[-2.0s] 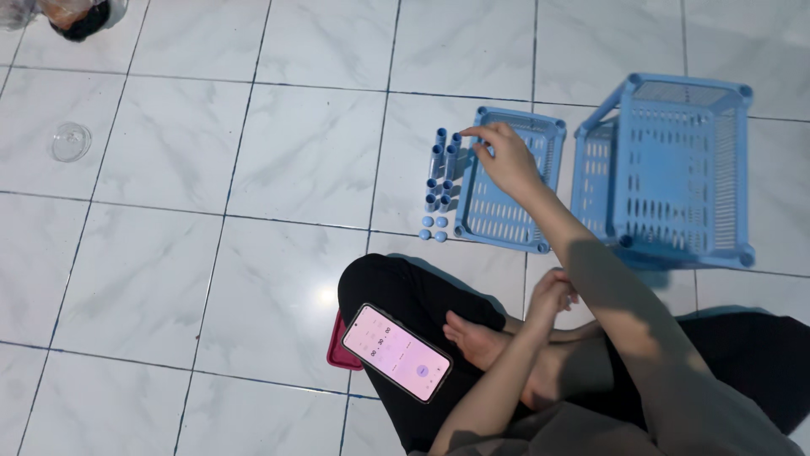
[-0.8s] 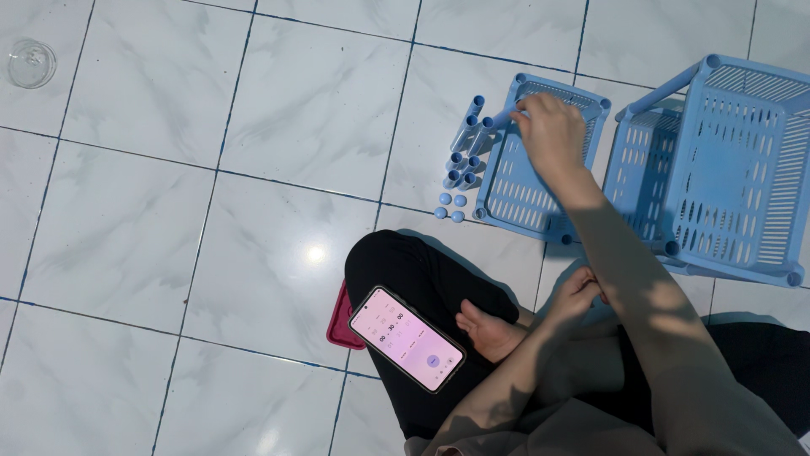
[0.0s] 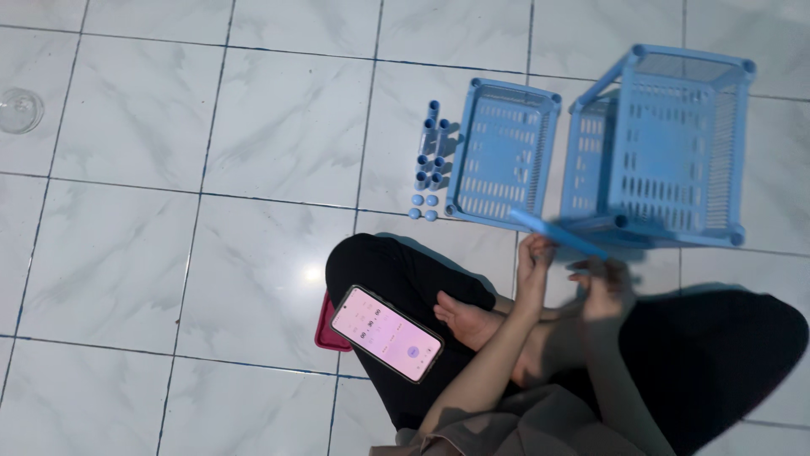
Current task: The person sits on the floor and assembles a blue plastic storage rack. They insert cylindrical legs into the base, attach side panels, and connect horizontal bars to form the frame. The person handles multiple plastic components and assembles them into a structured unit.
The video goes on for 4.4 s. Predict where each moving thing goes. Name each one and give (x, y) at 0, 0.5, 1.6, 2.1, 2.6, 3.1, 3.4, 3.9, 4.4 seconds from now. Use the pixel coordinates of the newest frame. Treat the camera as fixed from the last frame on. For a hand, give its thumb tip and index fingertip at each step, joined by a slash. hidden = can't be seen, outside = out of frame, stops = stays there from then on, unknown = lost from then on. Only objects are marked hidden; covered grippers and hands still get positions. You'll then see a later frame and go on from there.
blue plastic tiered basket rack: (661, 149) (661, 149) (661, 149) (661, 149) (645, 140) (658, 141) (718, 181) (705, 170) (702, 165)
long blue plastic tube: (559, 236) (567, 262) (680, 226) (658, 220) (653, 209) (661, 218) (659, 231) (658, 234) (679, 239)
left hand: (549, 249)/(546, 234) (577, 268)/(575, 255) (578, 284)/(564, 268) (569, 268)/(556, 250) (599, 228)/(588, 218) (620, 240)/(605, 216) (609, 234)/(605, 225) stops
right hand: (593, 260)/(595, 256) (592, 294)/(600, 289) (677, 229)/(714, 213) (657, 222)/(675, 204) (661, 213)/(659, 194) (643, 206)/(673, 197) (695, 214)/(677, 238) (693, 218)/(690, 239) (766, 236)/(690, 232)

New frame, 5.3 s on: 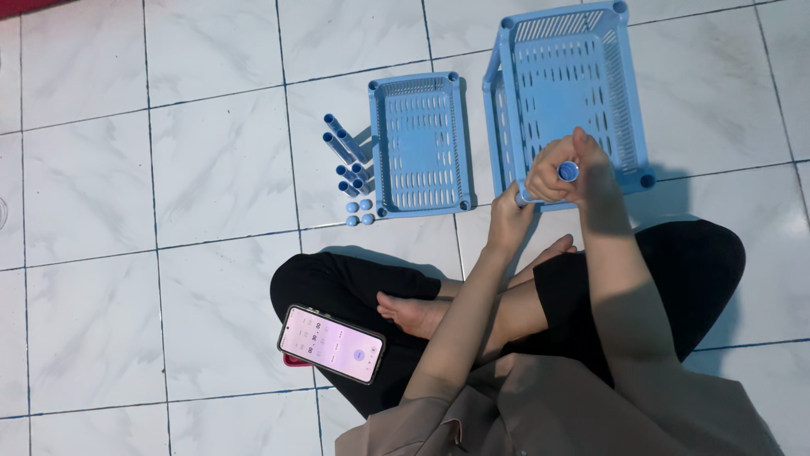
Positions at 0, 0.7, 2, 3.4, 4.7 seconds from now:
blue plastic tiered basket rack: (564, 104) (562, 116) (551, 111) (551, 111) (539, 105)
long blue plastic tube: (547, 184) (523, 172) stops
long blue plastic tube: (351, 147) (351, 147) (351, 147) (518, 238) (707, 160)
left hand: (533, 197)/(529, 186) (525, 197)/(518, 183) (501, 220)/(493, 202) (483, 225)/(473, 207) (560, 184)/(558, 177)
right hand: (583, 130)/(577, 186) (555, 245)/(546, 236) (357, 153)/(366, 124) (516, 255)/(519, 247) (733, 147)/(719, 147)

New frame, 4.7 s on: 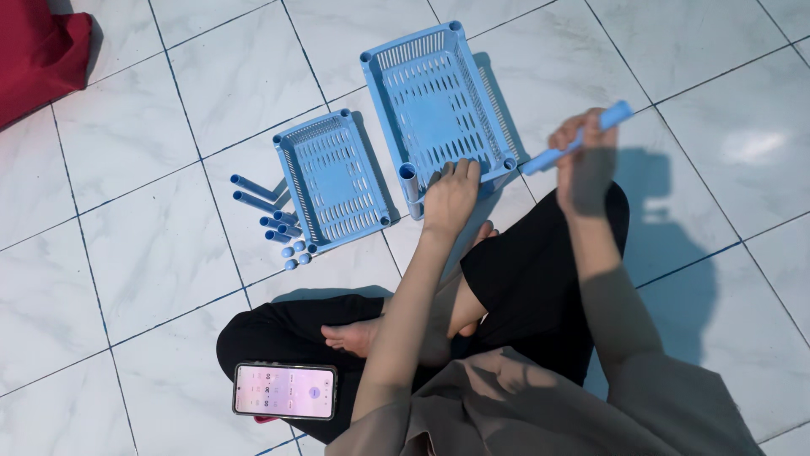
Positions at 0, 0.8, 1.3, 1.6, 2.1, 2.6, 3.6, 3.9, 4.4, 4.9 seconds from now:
long blue plastic tube: (577, 138) (542, 145) (539, 147) (531, 152) (528, 156) (535, 152) (534, 158) (538, 152) (534, 160) (539, 159)
right hand: (598, 122)/(589, 123) (538, 134)/(542, 138) (529, 141)/(535, 144) (509, 140)/(523, 157) (507, 151)/(516, 155) (511, 138)/(531, 159) (508, 140)/(531, 159) (524, 167)/(556, 159) (504, 152)/(532, 148) (522, 166)/(554, 166)

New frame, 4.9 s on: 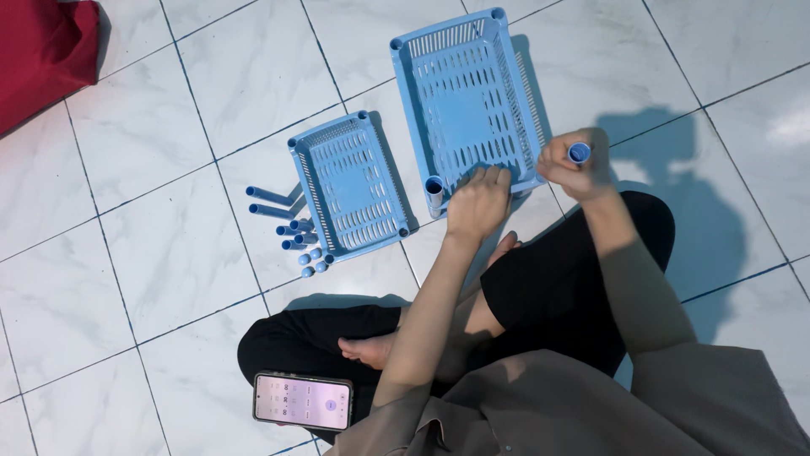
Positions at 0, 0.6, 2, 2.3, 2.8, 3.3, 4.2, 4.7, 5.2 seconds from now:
blue plastic tiered basket rack: (464, 111) (466, 109) (462, 108) (465, 127) (479, 131) (476, 113) (513, 102) (508, 107) (503, 117)
long blue plastic tube: (564, 162) (562, 152) (557, 147) (550, 150) (357, 36) stops
left hand: (506, 190)/(499, 187) (504, 190)/(497, 184) (501, 182)/(493, 179) (516, 205)/(496, 190) (446, 234)/(422, 221) (466, 213)/(421, 191) (511, 192)/(443, 163) (463, 174)/(424, 161) (440, 166)/(408, 149)
right hand: (545, 169)/(581, 169) (546, 142)/(564, 158) (543, 130)/(558, 149) (531, 139)/(548, 152) (598, 158)/(585, 157) (545, 169)/(535, 162) (510, 188)/(503, 185) (534, 171)/(531, 165) (592, 159)/(595, 146)

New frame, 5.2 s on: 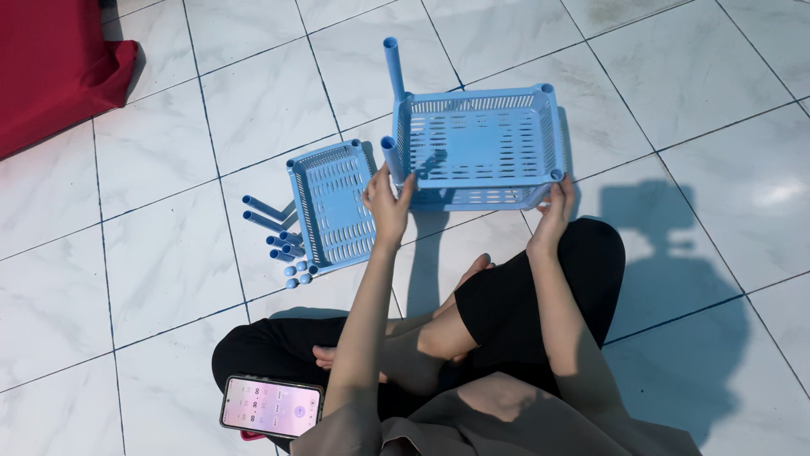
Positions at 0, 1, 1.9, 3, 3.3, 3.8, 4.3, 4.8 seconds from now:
blue plastic tiered basket rack: (478, 144) (446, 140) (439, 144) (440, 131) stops
long blue plastic tube: (263, 208) (263, 208) (263, 208) (263, 208) (263, 208) (253, 177) (280, 170) (381, 240)
left hand: (419, 184)/(392, 167) (476, 214)/(424, 189) (430, 213)/(409, 213) (396, 255)/(421, 253) (427, 242)/(440, 245) (448, 237)/(458, 236) (426, 241)/(438, 241) (395, 254)/(392, 235)
right hand: (557, 189)/(561, 179) (467, 225)/(471, 205) (462, 228)/(476, 241) (337, 243)/(339, 235) (271, 186)/(250, 172) (267, 179)/(249, 168) (299, 177)/(305, 166) (419, 258)/(421, 246)

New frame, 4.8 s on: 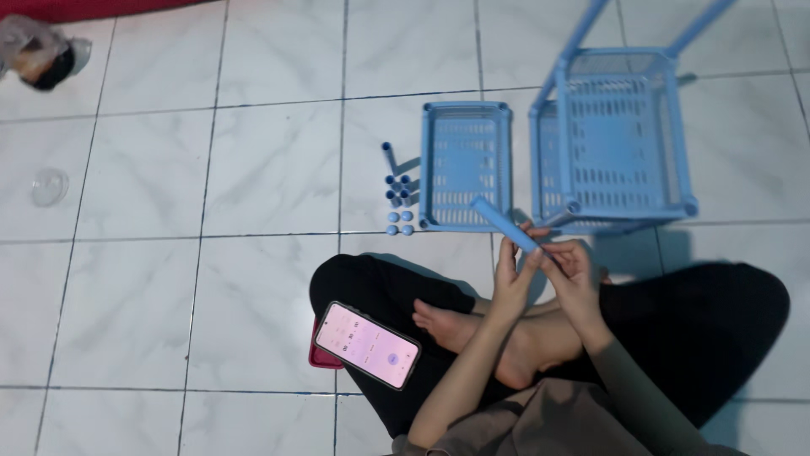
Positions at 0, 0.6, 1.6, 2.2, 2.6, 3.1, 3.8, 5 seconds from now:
long blue plastic tube: (509, 228) (625, 220) (598, 194) (595, 190) (594, 187) (589, 186) (586, 192) (600, 191)
left hand: (535, 249)/(531, 227) (588, 247)/(565, 218) (578, 216)/(562, 209) (580, 214)/(564, 205) (577, 212)/(564, 206) (572, 212)/(559, 204) (570, 215)/(559, 204) (579, 211)/(559, 205)
right hand: (542, 258)/(547, 247) (648, 215)/(633, 202) (590, 196)/(595, 177) (591, 195)/(597, 174) (594, 194)/(602, 177) (582, 188)/(609, 184) (577, 193)/(611, 187) (456, 225)/(463, 218)

